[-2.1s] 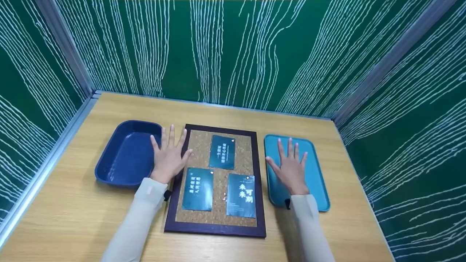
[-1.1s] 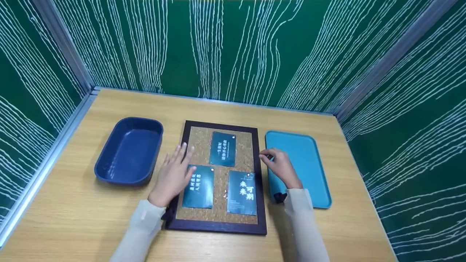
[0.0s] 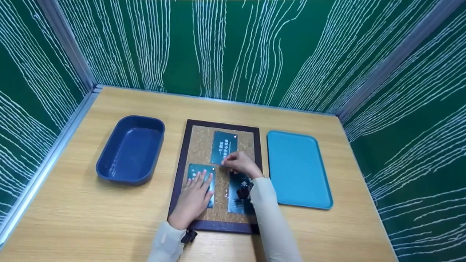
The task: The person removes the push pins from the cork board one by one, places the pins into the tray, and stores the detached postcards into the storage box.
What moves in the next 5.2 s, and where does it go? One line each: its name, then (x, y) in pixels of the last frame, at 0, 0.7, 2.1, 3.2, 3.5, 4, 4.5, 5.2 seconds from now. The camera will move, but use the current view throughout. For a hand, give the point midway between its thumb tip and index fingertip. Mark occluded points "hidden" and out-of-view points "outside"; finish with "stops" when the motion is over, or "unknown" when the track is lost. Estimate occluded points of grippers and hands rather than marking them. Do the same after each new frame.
small metal push pin: (213, 169) (213, 169) (214, 169) (213, 169) (214, 168) (213, 169) (215, 168) (224, 166)
right hand: (232, 161) (225, 166) (223, 167) (224, 167) (223, 167) (223, 168) (226, 167) (234, 165)

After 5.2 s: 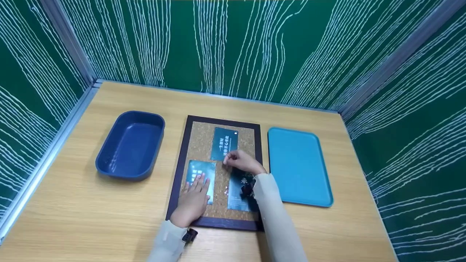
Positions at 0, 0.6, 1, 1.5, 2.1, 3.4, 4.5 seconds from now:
small metal push pin: (224, 162) (236, 159) (246, 157) (261, 155) (275, 154) (287, 155) (283, 161)
right hand: (234, 162) (245, 158) (255, 156) (270, 153) (284, 152) (295, 152) (289, 148)

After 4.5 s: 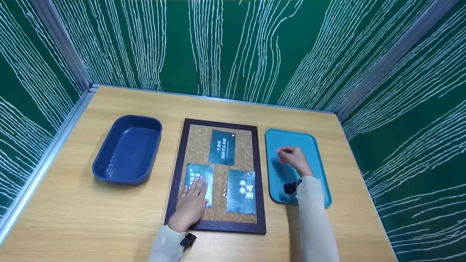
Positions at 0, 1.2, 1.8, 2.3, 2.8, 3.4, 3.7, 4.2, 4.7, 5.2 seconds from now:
right hand: (286, 149) (240, 158) (226, 167) (226, 167) (226, 166) (220, 167) stops

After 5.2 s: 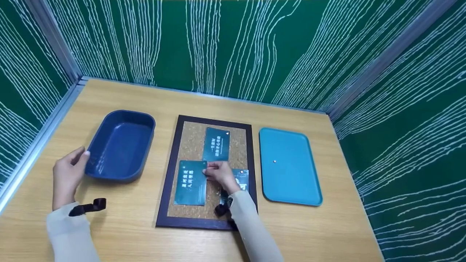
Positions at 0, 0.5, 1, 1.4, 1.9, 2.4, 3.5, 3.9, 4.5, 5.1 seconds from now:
teal postcard with white text: (191, 183) (191, 183) (191, 182) (186, 177) (171, 156) (152, 141) (129, 148) stops
right hand: (214, 168) (214, 167) (214, 167) (211, 161) (198, 141) (180, 129) (156, 135) stops

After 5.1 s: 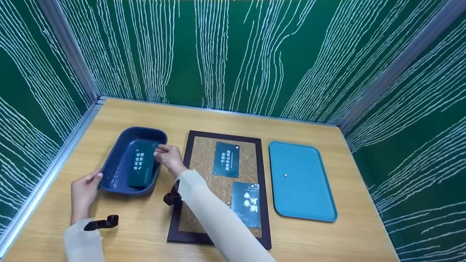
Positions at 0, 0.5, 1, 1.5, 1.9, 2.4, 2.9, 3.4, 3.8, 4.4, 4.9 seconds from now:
teal postcard with white text: (143, 164) (138, 172) stops
left hand: (109, 169) (109, 169) (106, 168) (126, 157) (175, 160) (232, 179) (258, 198) (264, 206) (263, 208) (262, 210) unknown
right hand: (165, 149) (162, 152) (173, 151) (188, 150) (214, 147) (243, 156) (260, 171) (264, 179) (264, 181) stops

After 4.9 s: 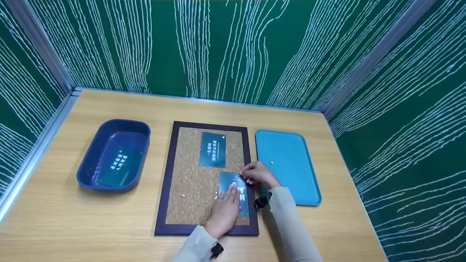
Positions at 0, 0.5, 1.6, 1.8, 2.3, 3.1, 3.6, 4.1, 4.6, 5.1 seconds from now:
small metal push pin: (241, 175) (241, 176) (240, 175) (240, 175) (240, 175) (240, 175) (240, 174) (243, 174) (249, 172) (261, 169)
right hand: (250, 172) (250, 173) (249, 175) (249, 175) (251, 174) (250, 175) (249, 174) (252, 173) (259, 171) (270, 167)

